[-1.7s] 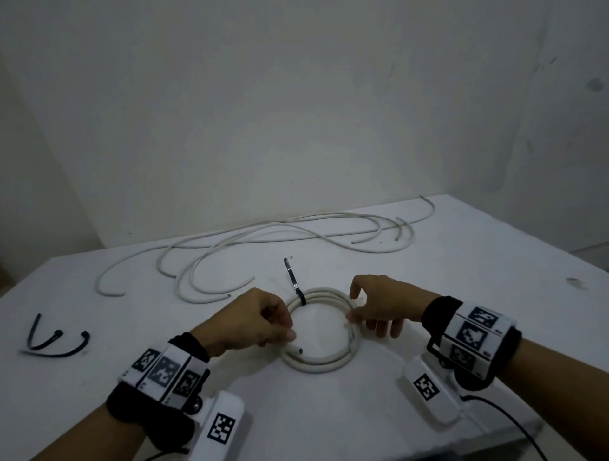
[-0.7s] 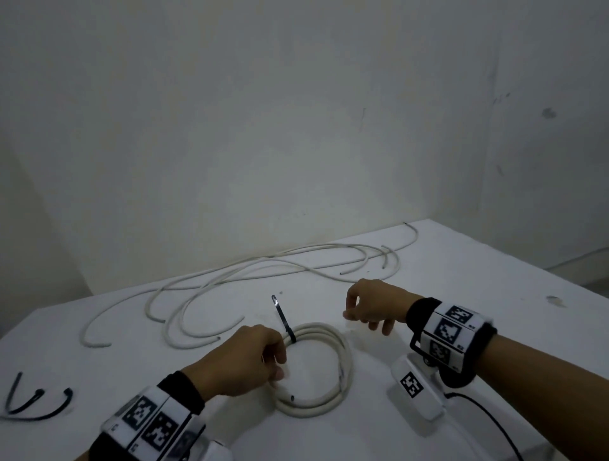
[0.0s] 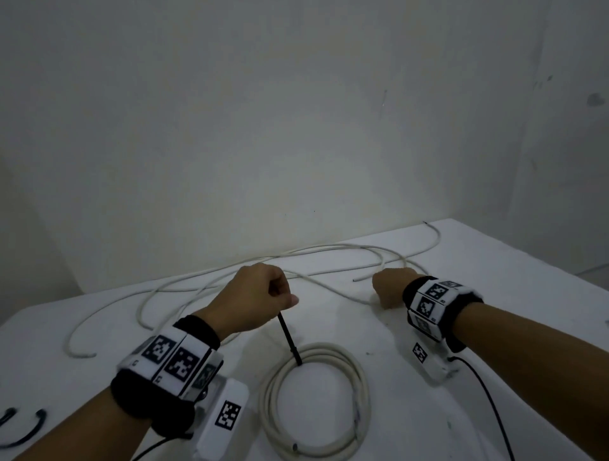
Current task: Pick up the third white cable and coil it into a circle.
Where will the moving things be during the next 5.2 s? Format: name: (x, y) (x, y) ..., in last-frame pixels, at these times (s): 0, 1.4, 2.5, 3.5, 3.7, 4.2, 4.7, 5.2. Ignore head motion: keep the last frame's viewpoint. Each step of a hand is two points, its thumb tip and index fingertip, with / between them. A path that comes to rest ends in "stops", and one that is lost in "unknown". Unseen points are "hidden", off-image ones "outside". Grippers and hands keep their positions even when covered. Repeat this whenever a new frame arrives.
white cable: (303, 277) (217, 133) (252, 189) (226, 204) (237, 222) (259, 324) (268, 322) (280, 344)
left hand: (298, 294)/(287, 294) (198, 172)/(225, 191) (236, 146)/(258, 153) (89, 101)/(98, 75) (51, 130)/(69, 115) (183, 205)/(189, 199) (243, 224)/(253, 207) (258, 229)/(241, 226)
right hand: (380, 295)/(381, 288) (388, 145)/(370, 161) (247, 207)/(253, 228) (342, 184)/(324, 179) (425, 194)/(411, 178) (358, 188)/(342, 194) (298, 178)/(286, 195) (278, 206)/(277, 226)

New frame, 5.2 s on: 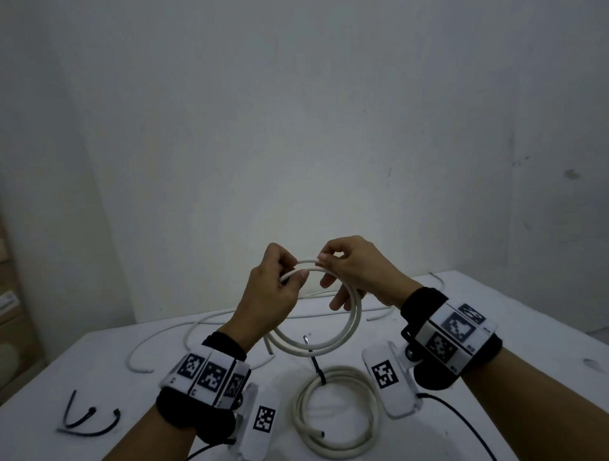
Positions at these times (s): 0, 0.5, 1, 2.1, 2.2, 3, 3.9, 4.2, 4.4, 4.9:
white cable: (314, 352) (318, 352) (320, 350) (293, 385) (291, 385) (286, 387) outside outside outside outside
black zip tie: (93, 434) (93, 434) (93, 434) (93, 434) (93, 434) (93, 434) (93, 434) (93, 434) (93, 434) (93, 455)
left hand: (305, 267)/(295, 265) (309, 270)/(292, 251) (309, 261)/(307, 284) (290, 278)/(290, 298) (277, 271)/(282, 295) (260, 277)/(274, 300) (140, 332)/(127, 353) (40, 371)/outside (0, 393)/outside outside
right hand: (319, 253)/(318, 266) (310, 262)/(308, 274) (312, 254)/(311, 268) (285, 279)/(292, 303) (294, 276)/(292, 299) (290, 270)/(286, 299) (190, 336)/(197, 347) (150, 389)/(154, 397) (110, 420)/(106, 421) (124, 436)/(129, 433)

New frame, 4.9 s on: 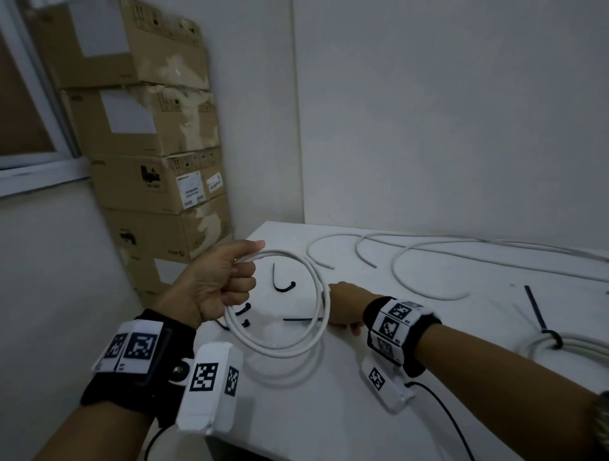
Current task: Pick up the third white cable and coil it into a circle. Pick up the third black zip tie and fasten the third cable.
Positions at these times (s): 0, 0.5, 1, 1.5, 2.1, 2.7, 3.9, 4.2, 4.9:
white cable: (279, 352) (364, 331) (536, 319) (543, 308) (563, 355) (577, 377) (540, 387) (583, 396) (586, 381)
black zip tie: (306, 319) (454, 256) (536, 276) (575, 282) (587, 233) (567, 255) (538, 282) (578, 309) (590, 314)
left hand: (260, 243)/(243, 252) (339, 224)/(325, 235) (520, 205)/(503, 225) (523, 198)/(510, 220) (557, 238)/(594, 240) (573, 274)/(605, 275) (531, 266)/(546, 268) (579, 279)/(596, 277) (595, 292)/(603, 294)
right hand: (332, 314)/(340, 315) (465, 257)/(461, 269) (569, 303)/(600, 306) (607, 321)/outside (598, 269)/outside outside (599, 317)/(594, 325) outside outside

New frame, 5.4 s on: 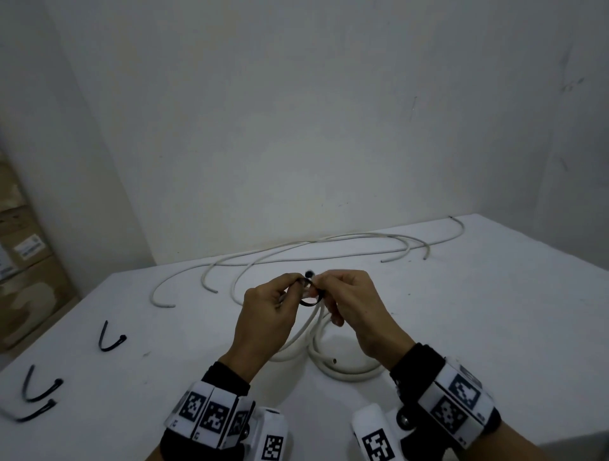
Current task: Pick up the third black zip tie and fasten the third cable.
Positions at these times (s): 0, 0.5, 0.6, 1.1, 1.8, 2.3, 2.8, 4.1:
white cable: (293, 349) (295, 351) (294, 351) (298, 351) (305, 321) (305, 311) (303, 306) (309, 325)
black zip tie: (309, 300) (311, 292) (312, 294) (318, 294) (326, 268) (325, 258) (327, 254) (341, 260)
left hand: (298, 280)/(312, 281) (302, 275)/(313, 276) (304, 277)/(315, 277) (311, 275)/(321, 275) (318, 253)/(326, 258) (314, 243)/(321, 247) (315, 241)/(322, 243) (333, 241)/(342, 255)
right hand: (316, 275)/(308, 294) (321, 268)/(311, 283) (320, 270)/(311, 285) (327, 269)/(315, 283) (335, 248)/(329, 261) (336, 241)/(330, 257) (339, 237)/(333, 252) (345, 235)/(341, 234)

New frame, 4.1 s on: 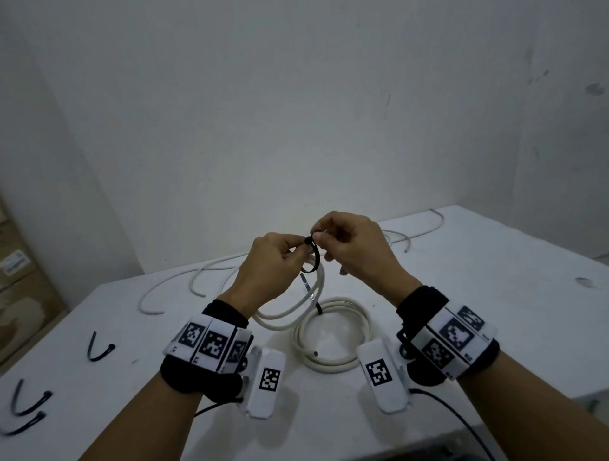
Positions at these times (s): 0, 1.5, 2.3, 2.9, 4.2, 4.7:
white cable: (287, 321) (334, 363) (338, 341) (336, 350) (336, 311) (336, 311)
black zip tie: (315, 257) (313, 225) (305, 268) (309, 290) stops
white cable: (238, 257) (238, 257) (238, 257) (238, 257) (238, 257) (305, 221)
left hand: (307, 240)/(316, 252) (321, 245)/(322, 265) (301, 314)/(300, 292) (313, 319)/(304, 305) (296, 249)/(292, 254) (296, 245)/(291, 249)
right hand: (317, 232)/(313, 232) (317, 188)/(315, 196) (360, 297)/(352, 300) (347, 309)/(351, 304) (373, 259)/(368, 260) (374, 244)/(376, 244)

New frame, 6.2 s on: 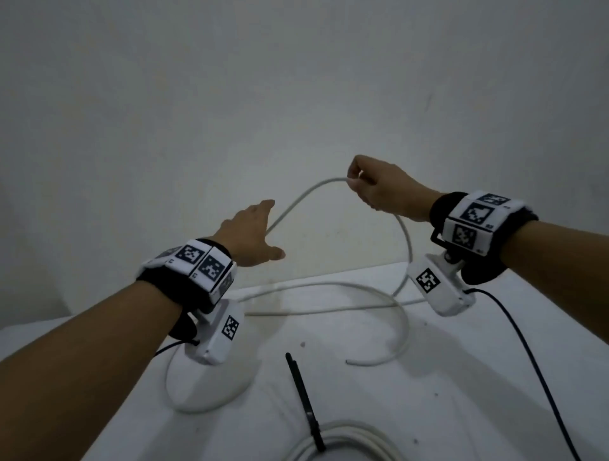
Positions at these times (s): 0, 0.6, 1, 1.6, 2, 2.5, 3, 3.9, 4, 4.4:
white cable: (290, 207) (257, 121) (166, 170) (26, 177) (161, 174) (89, 214) (123, 238) (154, 249) (150, 254) (132, 269)
left hand: (286, 251)/(270, 200) (241, 110)/(246, 136) (188, 41)/(204, 83) outside (103, 51)/(136, 82) (111, 87)/(133, 133) (125, 88)/(171, 141) (133, 124)/(111, 127) (125, 114)/(96, 123) (113, 115)/(71, 130)
right hand: (350, 179)/(352, 185) (445, 195)/(455, 198) (389, 229)/(397, 212) (313, 296)/(327, 328) (291, 217)/(270, 222) (210, 141)/(240, 168) (126, 135)/(171, 126) (287, 147)/(309, 167) (273, 163)/(294, 186) (256, 195)/(245, 174)

